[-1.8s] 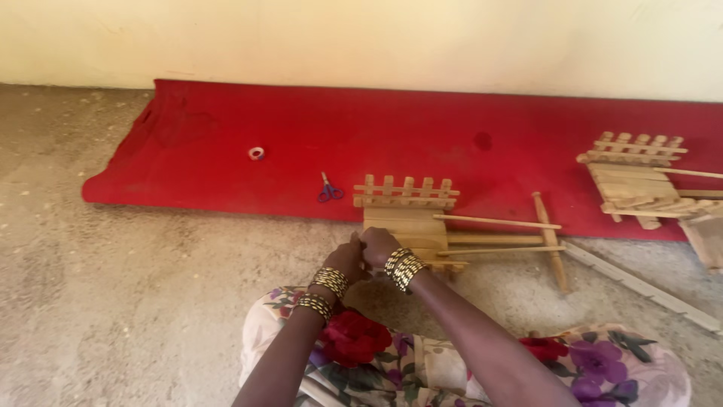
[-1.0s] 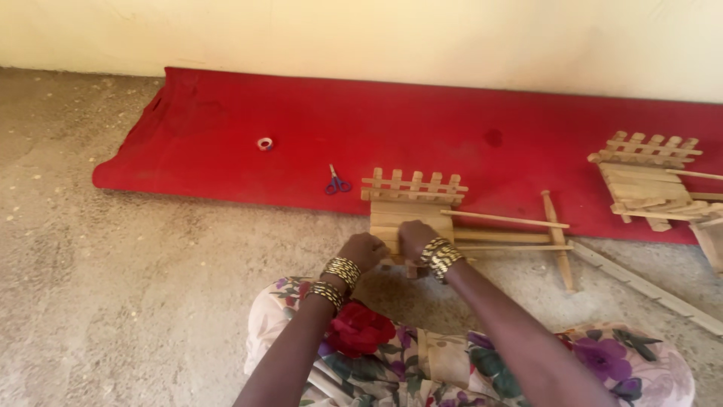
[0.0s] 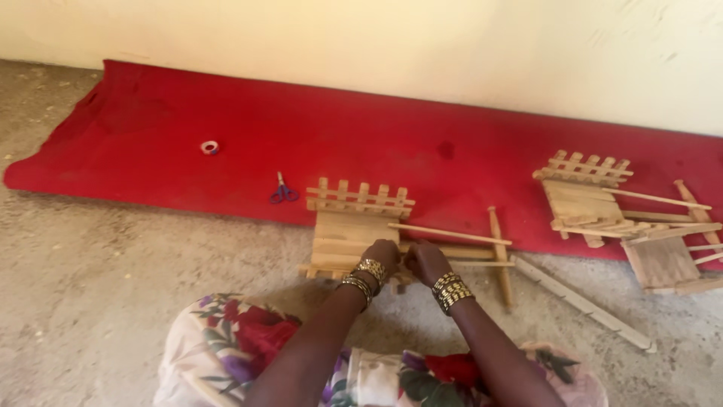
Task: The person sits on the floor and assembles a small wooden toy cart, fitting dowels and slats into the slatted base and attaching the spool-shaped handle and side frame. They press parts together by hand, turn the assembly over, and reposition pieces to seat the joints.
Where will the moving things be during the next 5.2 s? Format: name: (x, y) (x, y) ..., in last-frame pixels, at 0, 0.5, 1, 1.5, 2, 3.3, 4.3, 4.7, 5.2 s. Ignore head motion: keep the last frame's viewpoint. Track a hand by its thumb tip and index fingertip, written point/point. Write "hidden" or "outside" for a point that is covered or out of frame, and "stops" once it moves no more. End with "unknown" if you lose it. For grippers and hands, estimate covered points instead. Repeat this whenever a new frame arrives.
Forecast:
wooden toy cart with slatted sides: (358, 236) (354, 238) (354, 239) (356, 238) (358, 241) (355, 242) (360, 242) (377, 245) (384, 244)
left hand: (398, 258)/(398, 256) (393, 256)/(393, 258) (391, 259)/(395, 260) (393, 258)/(396, 262) (393, 260)/(397, 252) (389, 264)/(391, 257) (396, 265)/(393, 252) (344, 254)/(337, 241) (351, 254)/(356, 232)
right hand: (406, 257)/(409, 259) (400, 262)/(402, 260) (490, 243)/(494, 251) (443, 232)/(436, 237) (405, 244)/(406, 246) (441, 229)/(443, 232) (456, 219)/(456, 221) (388, 236)/(385, 235) (365, 227)/(360, 220)

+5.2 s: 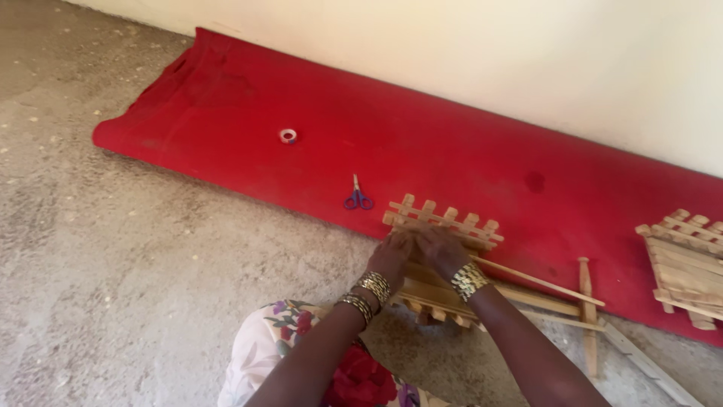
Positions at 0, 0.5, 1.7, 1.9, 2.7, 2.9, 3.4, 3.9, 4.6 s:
wooden toy cart with slatted sides: (434, 265) (432, 263) (428, 249) (427, 248) (412, 248) (413, 250) (408, 253) (407, 252) (402, 258)
left hand: (396, 266)/(405, 245) (387, 251)/(387, 225) (437, 298)/(440, 285) (434, 298)/(434, 286) (422, 292)/(434, 287) (449, 289)/(449, 288) (452, 291)/(443, 291) (449, 295)/(442, 293) (444, 329)/(454, 299)
right hand: (417, 242)/(413, 234) (400, 247)/(395, 234) (458, 282)/(453, 282) (467, 284)/(462, 286) (482, 265)/(479, 277) (463, 279)/(462, 279) (492, 279)/(498, 285) (474, 287)/(475, 290) (455, 281)/(466, 284)

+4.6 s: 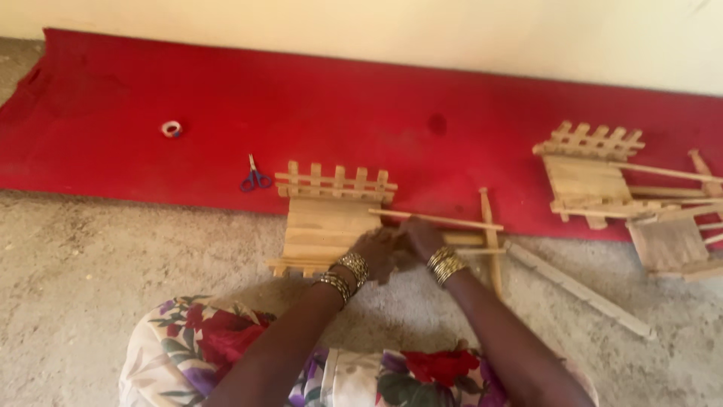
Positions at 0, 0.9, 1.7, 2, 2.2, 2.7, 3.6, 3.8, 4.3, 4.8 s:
left hand: (385, 286)/(393, 254) (391, 249)/(380, 210) (394, 248)/(389, 210) (396, 246)/(391, 209) (394, 248)/(390, 210) (396, 247)/(391, 208) (395, 253)/(389, 214) (393, 256)/(389, 217) (394, 252)/(392, 217) (388, 253)/(376, 253)
right hand: (388, 237)/(399, 238) (396, 209)/(396, 209) (444, 210)/(447, 218) (416, 211)/(416, 215) (452, 205)/(459, 212) (491, 220)/(498, 227) (478, 203)/(485, 206) (477, 191)/(479, 195) (460, 214)/(463, 224) (388, 239)/(392, 239)

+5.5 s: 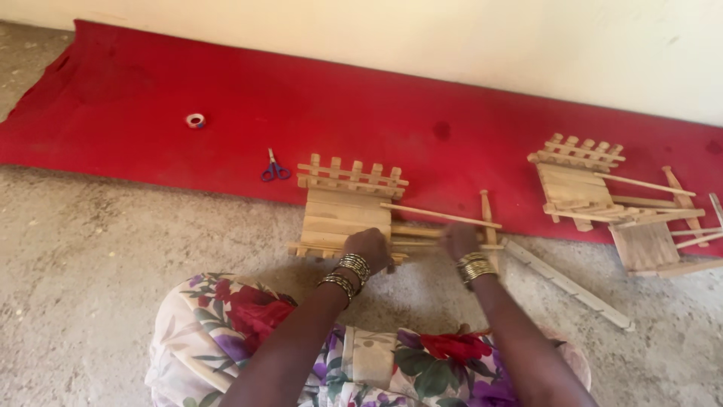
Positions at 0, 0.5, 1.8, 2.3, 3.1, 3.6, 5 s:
left hand: (391, 270)/(380, 256) (370, 249)/(363, 245) (345, 250)/(339, 233) (345, 261)/(345, 216) (361, 265)/(355, 251) (382, 269)/(355, 242) (338, 210)/(340, 207)
right hand: (437, 228)/(443, 234) (397, 240)/(392, 237) (356, 242)/(366, 238) (359, 234)/(357, 238) (377, 224)/(380, 223) (358, 206)/(356, 214) (349, 255)/(354, 253)

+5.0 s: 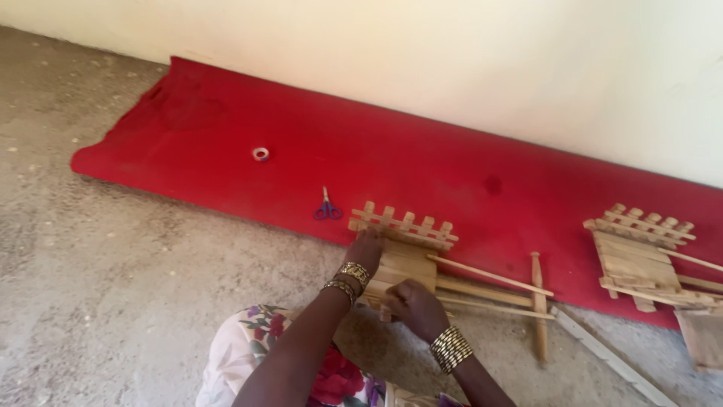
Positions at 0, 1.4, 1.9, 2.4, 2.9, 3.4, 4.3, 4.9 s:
wooden toy cart with slatted sides: (395, 266) (392, 266) (390, 267) (388, 270) (387, 260) (384, 260) (375, 257) (376, 258)
left hand: (376, 249)/(379, 246) (399, 268)/(403, 262) (375, 244)/(389, 234) (377, 252)/(377, 252) (364, 276)/(365, 279) (364, 249)/(365, 249) (391, 258)/(394, 252) (371, 242)/(375, 237)
right hand: (387, 299)/(391, 296) (381, 312)/(389, 301) (380, 314)/(384, 303) (380, 313)/(383, 303) (373, 303)/(382, 294) (369, 304)/(380, 291) (409, 278)/(411, 274) (399, 277)/(403, 259)

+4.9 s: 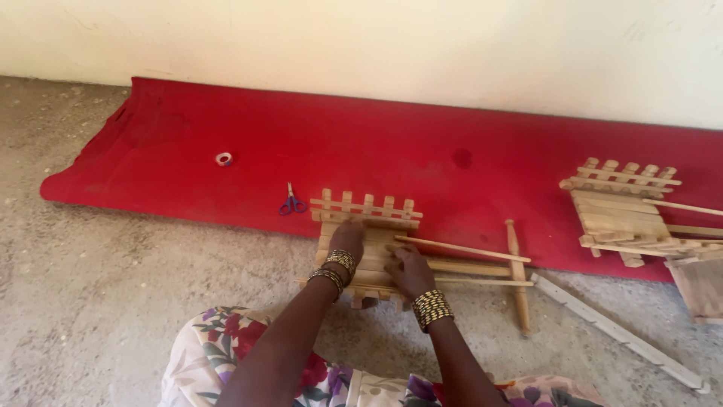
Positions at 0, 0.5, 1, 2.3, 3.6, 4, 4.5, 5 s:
left hand: (358, 236)/(362, 230) (374, 240)/(375, 237) (357, 230)/(365, 221) (345, 256)/(347, 255) (354, 256)/(351, 259) (371, 240)/(376, 237) (383, 248)/(385, 250) (329, 246)/(330, 246)
right hand: (386, 267)/(389, 249) (397, 267)/(397, 266) stops

